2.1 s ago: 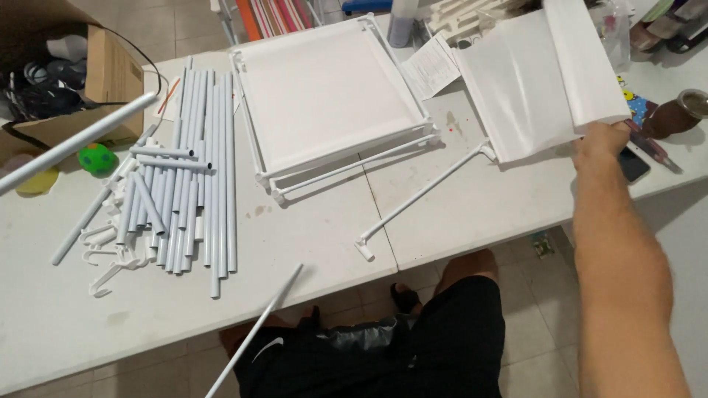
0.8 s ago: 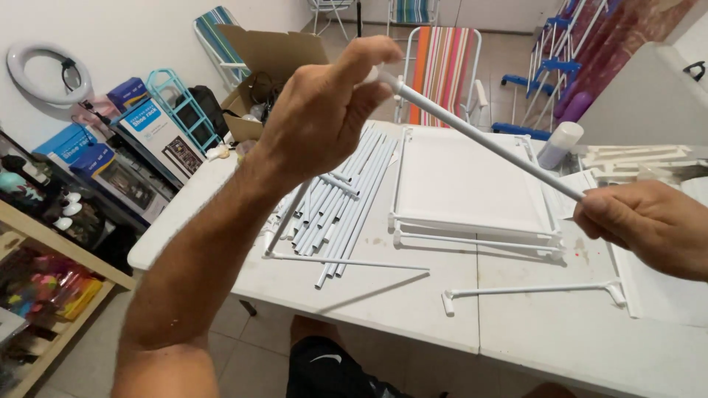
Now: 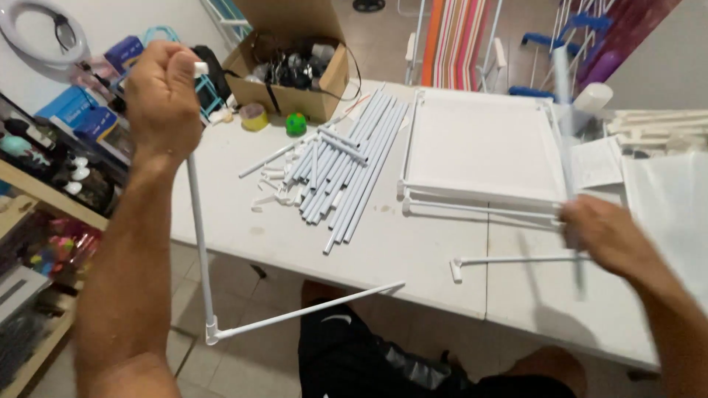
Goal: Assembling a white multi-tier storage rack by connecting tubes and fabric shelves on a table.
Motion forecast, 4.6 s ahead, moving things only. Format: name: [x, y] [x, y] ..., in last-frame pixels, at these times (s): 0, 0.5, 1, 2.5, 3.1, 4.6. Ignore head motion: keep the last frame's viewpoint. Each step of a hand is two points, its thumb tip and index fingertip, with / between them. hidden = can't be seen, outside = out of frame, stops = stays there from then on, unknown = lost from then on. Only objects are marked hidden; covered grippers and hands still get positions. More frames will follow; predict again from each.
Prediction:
thin white rod: [571, 171] [376, 181] [376, 181] hidden hidden hidden
thin white rod: [310, 311] [340, 334] [395, 256] [400, 180] [398, 184] [494, 178]
thin white rod: [199, 216] [237, 232] [273, 174] [335, 29] [327, 33] [129, 49]
white plastic corner connector: [198, 70] [250, 103] [228, 26] hidden hidden hidden
white plastic corner connector: [212, 332] [236, 344] [317, 279] hidden hidden [167, 158]
left hand: [183, 45]/[195, 60] [234, 84]/[251, 94] [209, 13]/[230, 23] [317, 112]/[317, 126] [309, 114]/[309, 127] [157, 120]/[172, 139]
right hand: [576, 202]/[566, 230] [388, 236]/[394, 231] [457, 253]/[465, 225] [470, 206]/[483, 222] [473, 222]/[497, 241] [493, 244]/[491, 261]

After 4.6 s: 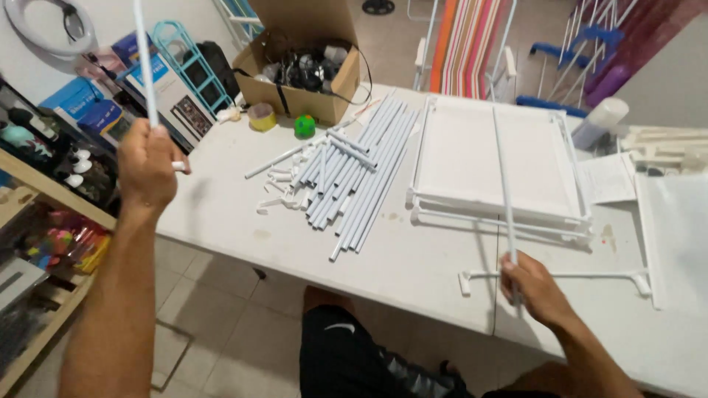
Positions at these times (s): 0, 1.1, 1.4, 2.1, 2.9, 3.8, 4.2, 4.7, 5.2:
thin white rod: [145, 55] [376, 161] [411, 211] [365, 202] [348, 205] [264, 192] [333, 270] [394, 285] [367, 294]
white plastic corner connector: hidden [472, 91] [541, 199] hidden hidden [398, 280] hidden hidden hidden
white plastic corner connector: [176, 166] hidden hidden [260, 166] [242, 134] [166, 146] [289, 156] [421, 169] [464, 319]
left hand: [168, 127]/[182, 147] [296, 231]/[291, 242] [317, 228]/[306, 230] [460, 235]/[445, 228] [440, 258]/[411, 246] [338, 218]/[319, 225] [377, 356]/[375, 347] [406, 245]/[398, 230] [429, 292]/[425, 272]
right hand: [502, 267]/[499, 284] [501, 172]/[516, 150] [510, 198]/[507, 191] [483, 252]/[469, 244] [468, 274]/[472, 284] [389, 284]/[395, 271] [360, 220]/[347, 223] [381, 262]/[379, 273] [405, 307]/[396, 299]

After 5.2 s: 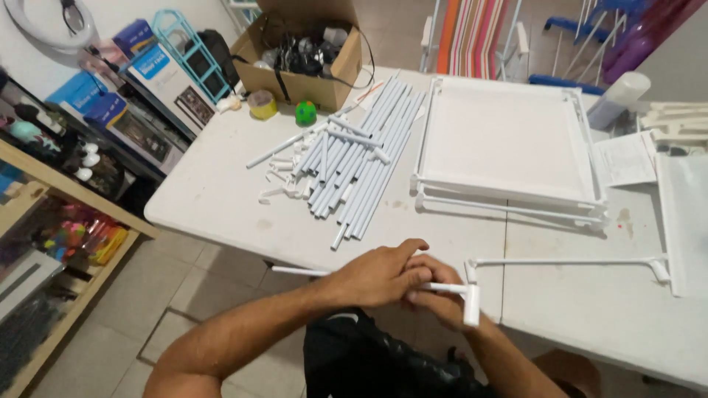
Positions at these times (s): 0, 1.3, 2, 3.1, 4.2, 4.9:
thin white rod: [371, 280] [331, 289] [399, 186] hidden hidden hidden
thin white rod: [566, 262] [566, 262] [566, 262] [548, 270] [363, 189] [245, 193]
white plastic corner connector: [471, 302] [349, 202] hidden hidden hidden hidden
white plastic corner connector: [471, 270] [471, 270] [471, 270] [474, 316] [444, 319] [358, 316]
white plastic corner connector: [658, 269] [658, 269] [658, 269] [621, 225] [298, 93] [170, 127]
left hand: [434, 276]/[431, 255] [346, 327]/[359, 330] [391, 220]/[396, 219] [469, 296]/[471, 303] [394, 257]/[404, 257] [290, 254]/[305, 259]
right hand: [410, 292]/[401, 284] [362, 218]/[375, 194] [433, 322]/[430, 317] [481, 321]/[488, 309] [422, 319]/[416, 287] [347, 323]/[360, 314]

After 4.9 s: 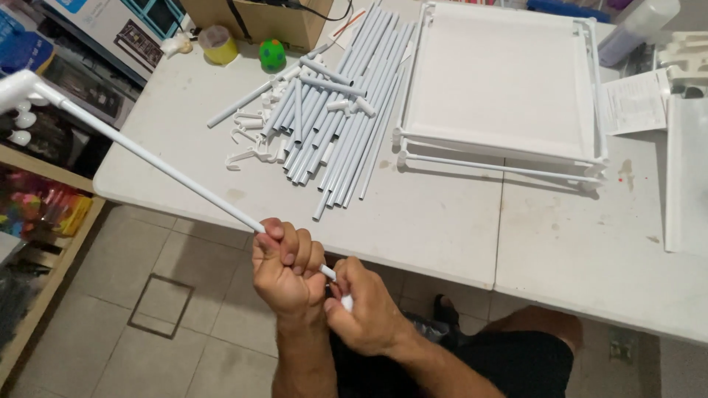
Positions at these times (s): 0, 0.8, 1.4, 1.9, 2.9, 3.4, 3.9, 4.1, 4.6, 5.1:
thin white rod: [183, 177] [40, 239] [311, 207] [389, 257] [232, 307] [335, 320] [324, 152] [386, 131] hidden hidden
white plastic corner connector: [345, 301] [371, 300] hidden hidden hidden hidden hidden hidden hidden hidden
white plastic corner connector: [17, 91] [238, 98] [298, 100] [463, 215] [499, 263] hidden hidden hidden hidden hidden
left hand: [262, 233]/[281, 238] [100, 244]/[108, 251] [314, 251]/[327, 251] [374, 274]/[376, 264] [296, 308]/[303, 308] [358, 338]/[366, 340] [375, 255]/[378, 254] [381, 202]/[378, 204] [364, 189]/[372, 183] [371, 180]/[361, 166]
right hand: [334, 301]/[347, 292] [363, 305]/[375, 316] [359, 147]/[370, 128] [459, 214]/[458, 199] [493, 266]/[503, 253] [374, 201]/[379, 181] [454, 265]/[454, 260] [441, 262]/[446, 261] stops

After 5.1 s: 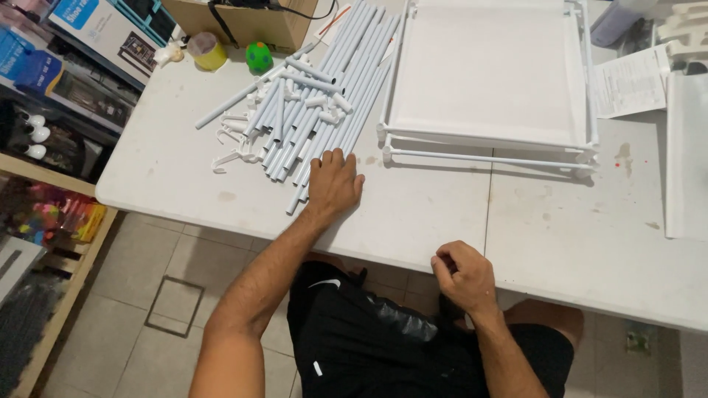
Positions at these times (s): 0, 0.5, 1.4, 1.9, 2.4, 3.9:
white framed fabric shelf: [492, 70] [492, 70] [492, 70] [492, 70] [497, 67] [485, 143]
left hand: [361, 176]/[351, 163] [364, 175]/[356, 171] [371, 193]/[373, 194] [389, 158]/[374, 149] [402, 142]/[384, 124] [359, 244]/[354, 245]
right hand: [433, 258]/[438, 258] [435, 255]/[441, 252] [501, 289]/[504, 278] [538, 241]/[545, 232] [568, 176]/[620, 148] [594, 265]/[589, 285]

